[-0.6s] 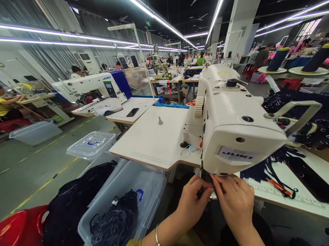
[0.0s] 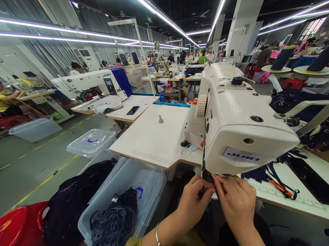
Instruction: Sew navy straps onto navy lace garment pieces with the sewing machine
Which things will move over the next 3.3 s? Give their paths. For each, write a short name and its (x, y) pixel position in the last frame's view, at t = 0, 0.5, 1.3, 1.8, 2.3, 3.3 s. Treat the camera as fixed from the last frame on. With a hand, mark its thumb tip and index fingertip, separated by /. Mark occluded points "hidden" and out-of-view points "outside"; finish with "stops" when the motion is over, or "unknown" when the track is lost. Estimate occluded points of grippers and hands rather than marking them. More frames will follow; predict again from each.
left hand: (212, 189)/(214, 192) (212, 189)/(214, 192) (208, 180)/(217, 179) (209, 181)/(214, 177) (208, 182)/(213, 177) (209, 183)/(216, 178)

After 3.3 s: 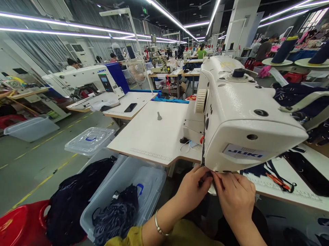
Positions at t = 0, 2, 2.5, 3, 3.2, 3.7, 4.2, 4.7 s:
navy lace bra piece with straps: (207, 179) (198, 201) (202, 215) (202, 226) (196, 241) outside outside outside
translucent oil bottle with yellow top: hidden (237, 133) (263, 163) outside (229, 245) (233, 240) (237, 245) outside
left hand: (208, 180)/(215, 174) (192, 173)/(201, 184) (199, 173)/(220, 188) (197, 184)/(212, 196) (194, 199)/(208, 204) (198, 216)/(209, 226) (196, 212)/(208, 223) (193, 212)/(206, 222)
right hand: (216, 173)/(217, 176) (234, 129)/(237, 126) (256, 166)/(260, 153) outside/(217, 232) (219, 244)/(215, 226) (216, 232)/(213, 216) (216, 226)/(209, 214) (231, 227)/(215, 216)

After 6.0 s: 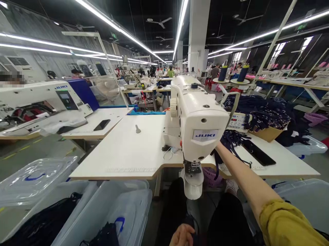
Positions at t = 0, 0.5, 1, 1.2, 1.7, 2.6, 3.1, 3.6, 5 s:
navy lace bra piece with straps: (190, 243) (191, 226) outside outside outside (220, 206) (220, 206) (215, 197) (208, 193)

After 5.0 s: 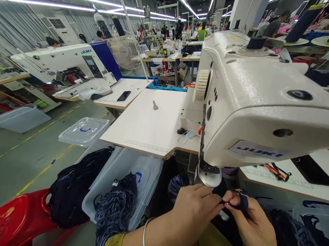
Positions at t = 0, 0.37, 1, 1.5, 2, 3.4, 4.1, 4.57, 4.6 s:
navy lace bra piece with straps: (222, 200) (214, 176) (212, 175) (214, 178) (213, 174) (216, 175) (223, 194) (221, 197) (221, 196)
left hand: (224, 205)/(221, 205) (208, 178)/(210, 174) (217, 198)/(219, 185) (225, 213)/(220, 186) (210, 190)/(221, 185) (220, 190)/(221, 184) (220, 197)/(223, 191) (218, 198)/(222, 196) (218, 197)/(221, 196)
right hand: (228, 203)/(230, 204) (216, 174)/(219, 176) (223, 167)/(220, 167) (229, 169)/(220, 175) (222, 175)/(220, 173) (219, 177)/(221, 180) (229, 197)/(227, 200) (225, 198)/(225, 198) (225, 197)/(224, 197)

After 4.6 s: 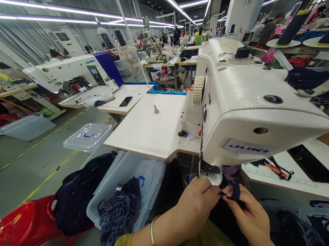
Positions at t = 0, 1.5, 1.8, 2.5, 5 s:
navy lace bra piece with straps: (222, 195) (208, 174) (206, 173) (205, 171) (168, 177)
left hand: (219, 196)/(223, 195) (218, 186)/(217, 171) stops
right hand: (226, 196)/(225, 195) (220, 159)/(215, 163) (220, 160)/(217, 167) (221, 158)/(216, 164) (299, 216)/(288, 212)

